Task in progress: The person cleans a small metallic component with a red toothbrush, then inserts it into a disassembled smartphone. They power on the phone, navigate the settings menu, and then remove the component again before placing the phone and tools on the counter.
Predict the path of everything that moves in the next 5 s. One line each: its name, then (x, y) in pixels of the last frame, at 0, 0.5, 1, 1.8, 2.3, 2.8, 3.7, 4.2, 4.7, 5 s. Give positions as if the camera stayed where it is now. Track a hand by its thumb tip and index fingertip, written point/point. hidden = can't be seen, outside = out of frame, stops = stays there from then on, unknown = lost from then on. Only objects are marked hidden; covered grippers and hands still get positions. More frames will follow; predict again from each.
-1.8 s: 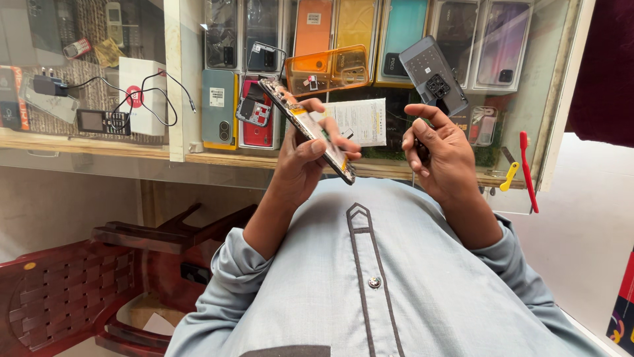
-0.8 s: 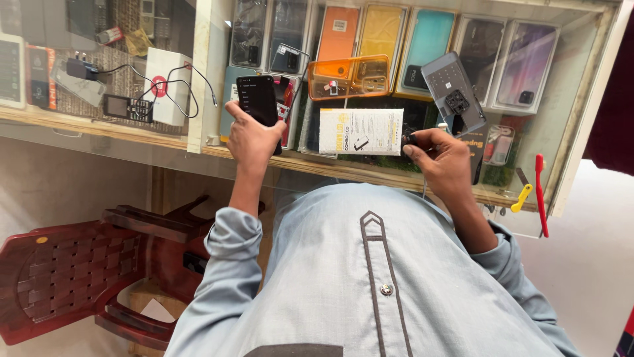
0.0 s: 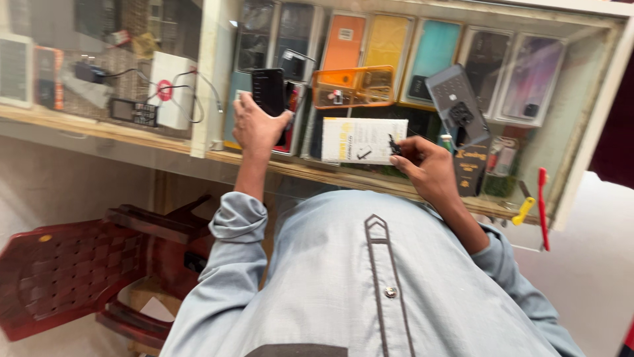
small black phone component: (395, 147) (381, 138) (387, 126) stops
green precision screwdriver: (447, 144) (447, 144) (449, 146) (451, 148) (469, 147) (503, 149) stops
left hand: (289, 114)/(243, 93) (291, 115)/(248, 94) (355, 142)/(351, 126) (368, 154)/(367, 141) (364, 152)/(364, 138) (367, 150)/(368, 136) (368, 148)/(372, 134) stops
right hand: (392, 158)/(395, 147) (386, 140)/(386, 135) (486, 118)/(427, 113) (435, 165)/(439, 159) (441, 164)/(448, 151) (431, 186)/(433, 180) (404, 200)/(420, 184) (424, 201)/(429, 186) (409, 201)/(422, 185) (402, 213)/(405, 209)

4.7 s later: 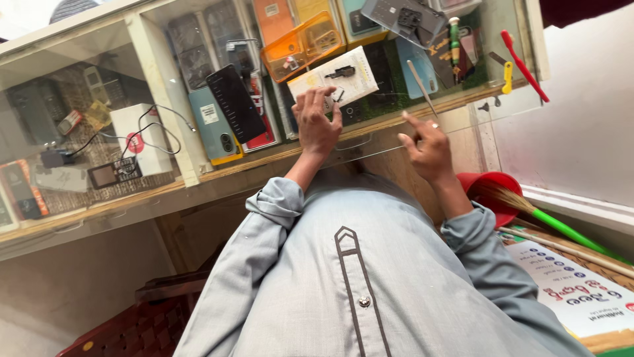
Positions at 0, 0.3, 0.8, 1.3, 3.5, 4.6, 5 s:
green precision screwdriver: (455, 50) (455, 50) (455, 50) (455, 50) (455, 50) (455, 50) (475, 31)
thin metal pry tool: (421, 87) (421, 87) (421, 87) (421, 87) hidden (396, 46) (398, 52)
left hand: (334, 106)/(331, 89) (334, 104)/(331, 87) (335, 106)/(332, 90) (336, 106)/(334, 91) (303, 76)/(335, 102) (343, 104)/(333, 84) (338, 107)/(333, 92)
right hand: (396, 132)/(399, 111) (395, 146)/(395, 141) (462, 159)/(461, 154) (513, 116)/(518, 119) (327, 45)/(326, 27) (393, 58)/(399, 56) (469, 30)/(487, 6)

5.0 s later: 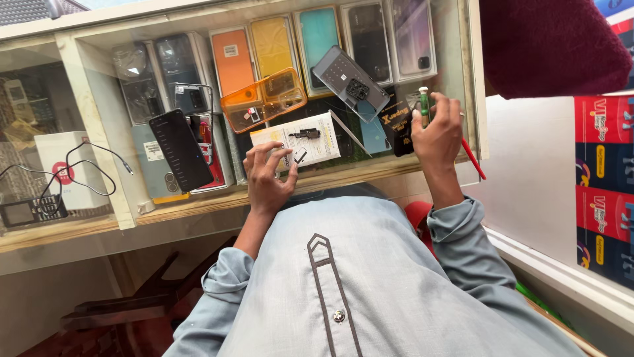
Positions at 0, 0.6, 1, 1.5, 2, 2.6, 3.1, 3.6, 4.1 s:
green precision screwdriver: (424, 109) (397, 87) (391, 92) stops
red toothbrush: (472, 157) (472, 157) (460, 136) (432, 118) (440, 103) (440, 103) (440, 103) (442, 109) (409, 109)
yellow-handled blade: (452, 150) (452, 150) (451, 154) (427, 132) (423, 125) (429, 145) (412, 135) stops
right hand: (417, 112)/(432, 96) (394, 89)/(400, 74) (455, 140)/(473, 128) (431, 124)/(437, 125) (421, 126)/(429, 117) (431, 127)/(432, 125) (425, 131)/(425, 126) (438, 122)/(453, 109) (415, 113)/(422, 114)

